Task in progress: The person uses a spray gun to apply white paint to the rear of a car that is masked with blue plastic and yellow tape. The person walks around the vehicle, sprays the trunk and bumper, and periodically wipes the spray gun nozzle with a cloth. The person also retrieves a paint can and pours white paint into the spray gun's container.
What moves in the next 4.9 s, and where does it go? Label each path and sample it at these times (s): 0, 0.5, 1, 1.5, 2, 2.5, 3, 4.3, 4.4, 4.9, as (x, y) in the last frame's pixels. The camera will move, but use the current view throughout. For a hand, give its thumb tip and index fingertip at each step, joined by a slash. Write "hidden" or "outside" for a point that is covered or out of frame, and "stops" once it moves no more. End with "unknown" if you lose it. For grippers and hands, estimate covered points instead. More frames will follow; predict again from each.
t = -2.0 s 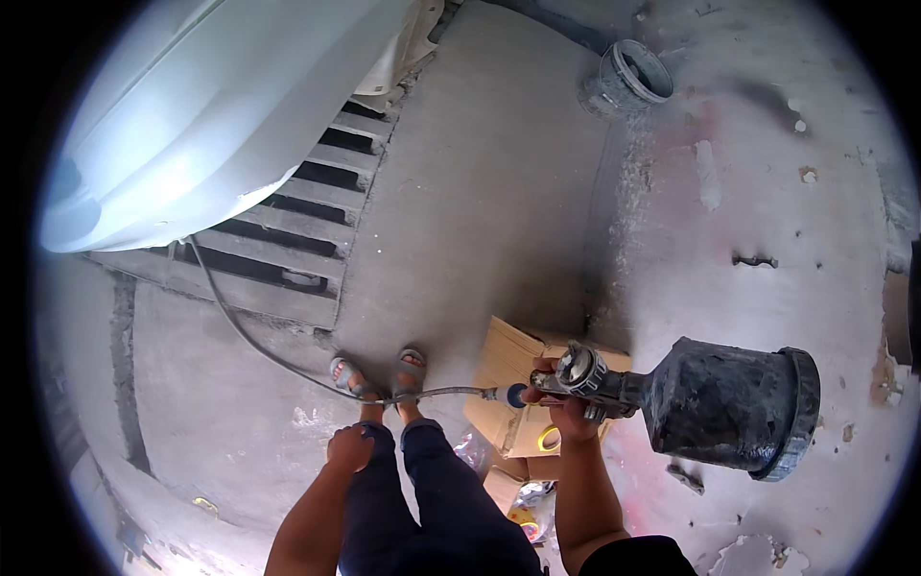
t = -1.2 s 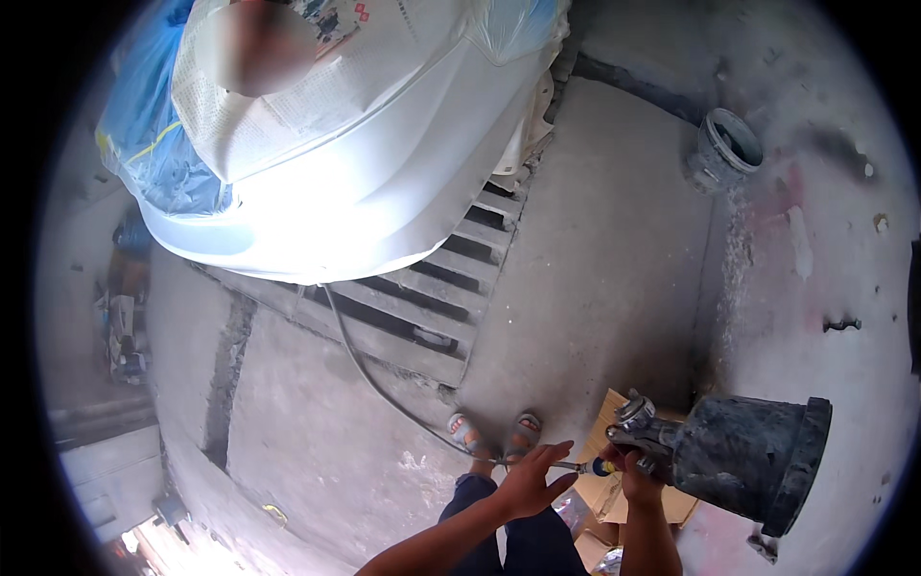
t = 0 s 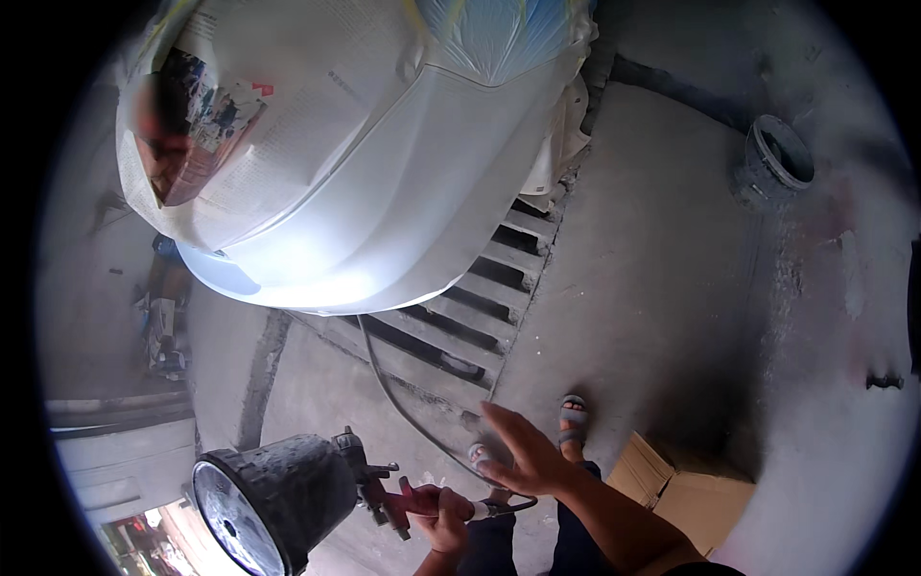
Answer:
paint spray gun with gray cup: (309, 497) (330, 514) (338, 513) (337, 511) (341, 506) (361, 498) (367, 502) (355, 507) stops
left hand: (446, 491)/(436, 490) (454, 504)/(445, 503) (459, 506)/(450, 505) (459, 506)/(451, 505) (461, 505)/(455, 504) (466, 503)/(462, 504) (470, 510)/(462, 509) stops
right hand: (484, 465)/(489, 409) (494, 317)/(500, 290) (459, 268)/(462, 262) (449, 267)/(458, 260) (461, 279)/(468, 269) (399, 214)/(411, 196) (317, 212)/(323, 191) (447, 272)/(448, 258) stops

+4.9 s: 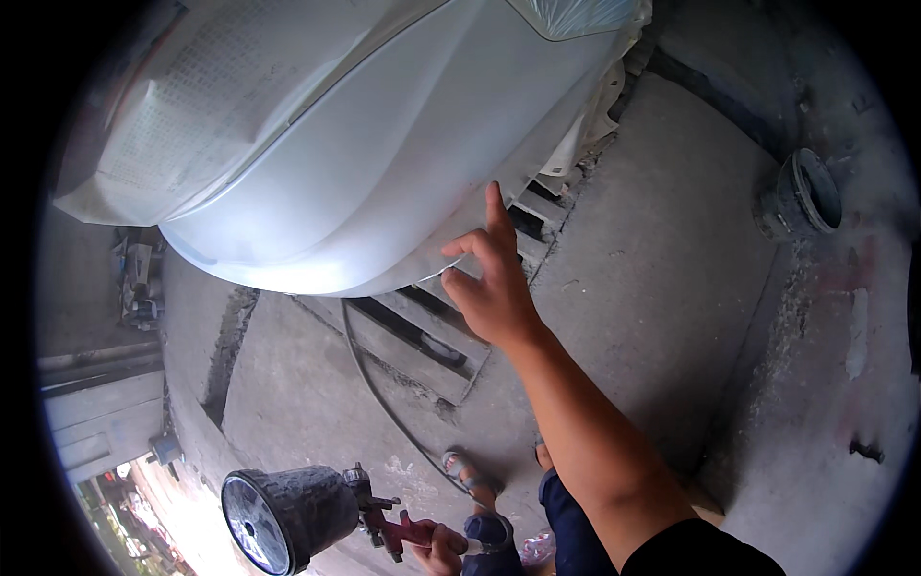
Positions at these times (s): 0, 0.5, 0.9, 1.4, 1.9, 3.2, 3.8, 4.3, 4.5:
paint spray gun with gray cup: (319, 514) (320, 513) (320, 513) (321, 512) (338, 507) (604, 502) outside outside outside
left hand: (437, 528)/(430, 527) (438, 528)/(431, 527) (439, 528)/(432, 527) (440, 528)/(433, 527) (443, 526)/(439, 528) (544, 552)/(534, 522) outside/(472, 556) outside/(497, 560) (497, 567)/(499, 558)
right hand: (451, 272)/(460, 255) (444, 267)/(451, 252) (444, 269)/(450, 255) (451, 269)/(459, 257) (343, 204)/(367, 182) (518, 540)/(509, 525) outside/(532, 552) outside outside

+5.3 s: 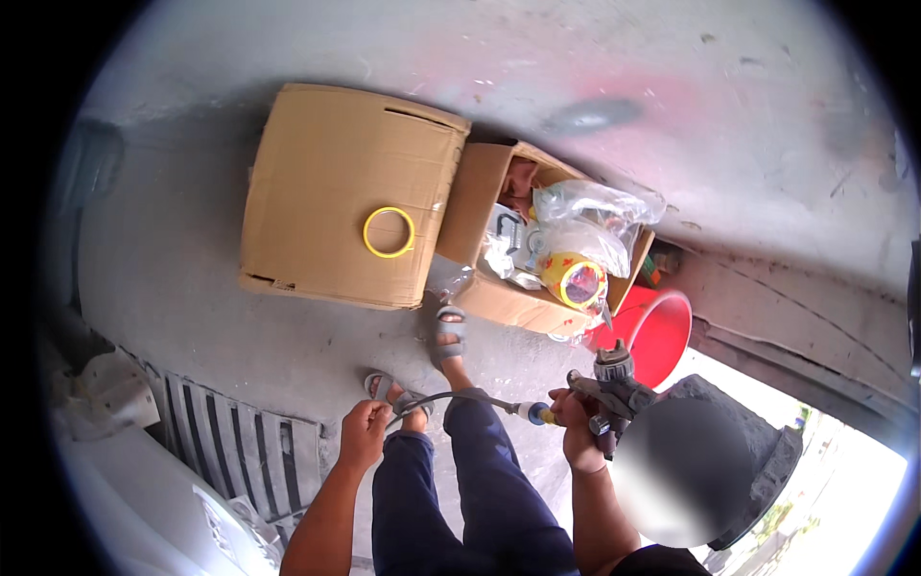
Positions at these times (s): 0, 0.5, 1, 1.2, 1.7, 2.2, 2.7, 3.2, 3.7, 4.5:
paint spray gun with gray cup: (673, 449) (685, 437) (701, 415) (705, 417) (660, 432) (653, 414) (676, 437) outside (151, 470) (55, 314)
small white wiping cloth: (499, 256) (518, 250) (656, 316) (701, 353) (673, 419) outside outside outside hidden (200, 533)
left hand: (387, 407)/(386, 411) (498, 268)/(483, 246) (572, 311)/(572, 300) (617, 355)/(620, 348) (606, 373)/(587, 376) (555, 445)/(540, 444) (346, 510)/(367, 498) outside (190, 563)/(175, 563) (250, 488)/(250, 482)
right hand: (569, 398)/(565, 403) (607, 409)/(598, 410) (627, 402)/(613, 401) (625, 408)/(607, 404) (595, 408)/(583, 402) (580, 419)/(560, 401) (532, 463)/(503, 443) (360, 569)/(341, 534) (240, 500)/(254, 488) (102, 375)/(106, 366)

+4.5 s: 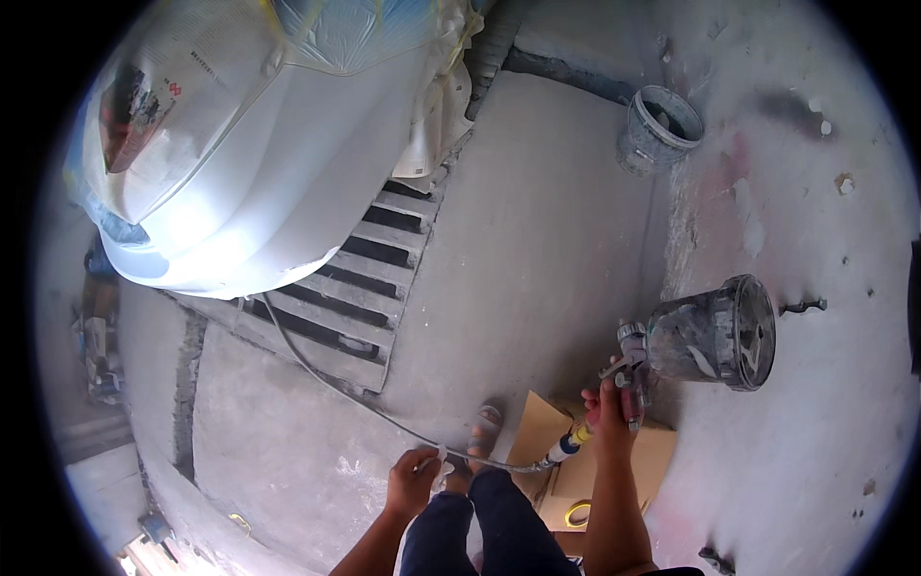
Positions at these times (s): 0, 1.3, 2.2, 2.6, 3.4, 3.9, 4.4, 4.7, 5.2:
paint spray gun with gray cup: (684, 346) (501, 225) (501, 216) (510, 194) (492, 193) (521, 180) (524, 181) (541, 217) (536, 315)
small white wiping cloth: (436, 461) (445, 458) (446, 436) (444, 437) (442, 447) (445, 454) (443, 458) (444, 461) (429, 489)
left hand: (437, 462)/(434, 453) (439, 455)/(437, 450) (437, 423)/(434, 422) (436, 427)/(433, 425) (436, 438)/(432, 436) (438, 447)/(435, 446) (438, 449)/(434, 449) (439, 455)/(435, 454) (428, 475)/(426, 476)
right hand: (606, 378)/(608, 384) (460, 312)/(447, 307) (464, 293)/(455, 288) (472, 268)/(464, 267) (453, 280)/(453, 274) (471, 250)/(474, 249) (482, 234)/(484, 240) (501, 263)/(501, 255) (470, 368)/(470, 348)

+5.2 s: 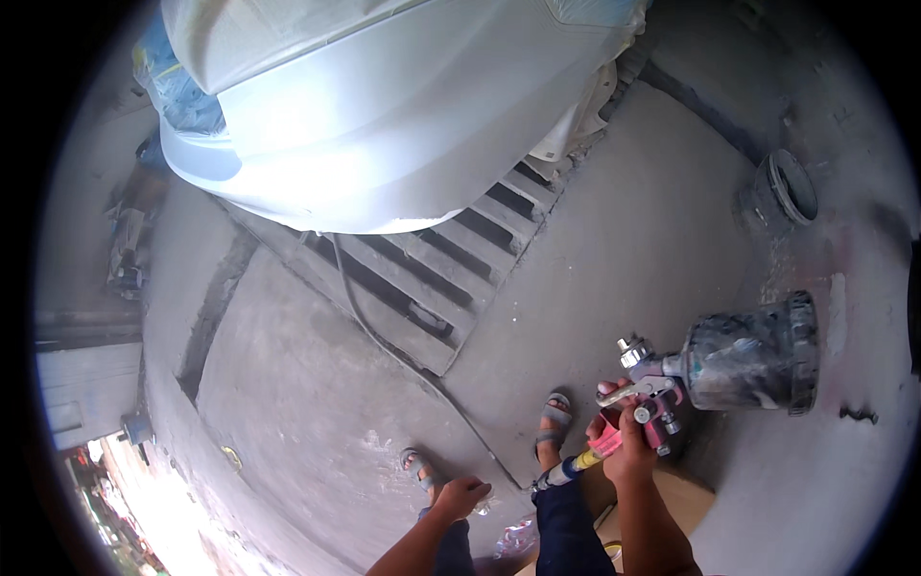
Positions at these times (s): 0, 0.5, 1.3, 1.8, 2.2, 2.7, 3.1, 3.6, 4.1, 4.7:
paint spray gun with gray cup: (712, 372) (660, 462) (632, 504) (640, 526) (666, 546) outside hidden hidden hidden hidden
small white wiping cloth: (482, 503) (457, 502) (426, 500) (434, 508) (421, 529) (357, 560) outside outside (233, 561) (108, 497)
left hand: (487, 488)/(481, 487) (427, 494)/(422, 491) (439, 489)/(430, 488) (449, 496)/(439, 497) (438, 517)/(426, 511) (357, 548)/(359, 542) (285, 571)/(282, 561) (264, 574)/(259, 566) (231, 563)/(236, 561) (107, 500)/(109, 494)
right hand: (630, 409)/(624, 384) (585, 464)/(580, 434) (605, 499)/(606, 487) (606, 516)/(605, 504) (617, 539)/(616, 517) outside outside outside outside/(144, 563) unknown

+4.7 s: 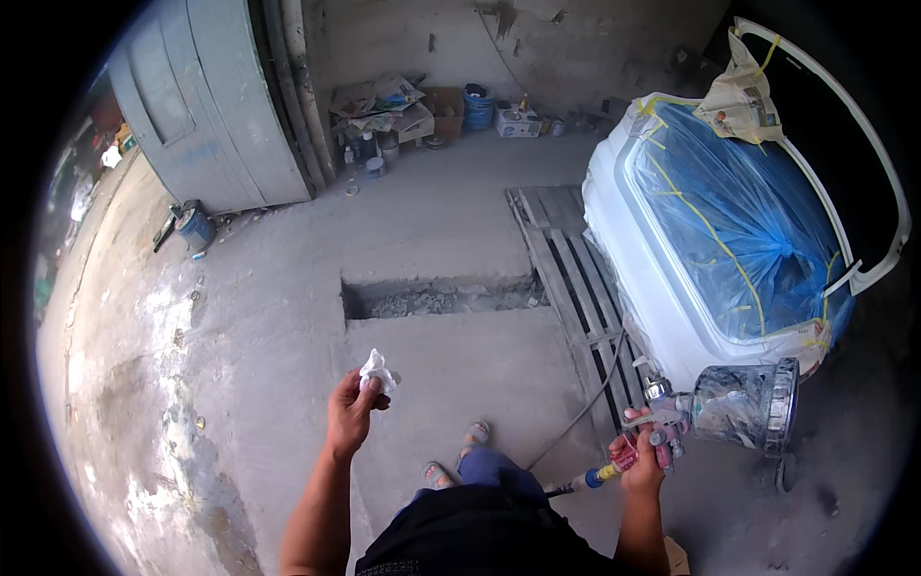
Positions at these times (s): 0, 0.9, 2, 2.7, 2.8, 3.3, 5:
paint spray gun with gray cup: (712, 412) (596, 158) (484, 61) (487, 39) (488, 38) (478, 43) (481, 28)
small white wiping cloth: (377, 373) (443, 160) (422, 68) (434, 39) (434, 38) (422, 33) (435, 49)
left hand: (376, 375)/(383, 371) (441, 162)/(448, 159) (420, 72)/(422, 64) (432, 43)/(435, 36) (431, 42)/(435, 35) (418, 36)/(419, 35) (432, 50)/(436, 50)
right hand: (650, 431)/(648, 409) (527, 195)/(501, 201) (445, 85)/(440, 87) (448, 63)/(451, 62) (450, 63)/(452, 62) (444, 63)/(445, 67) (453, 41)/(454, 43)

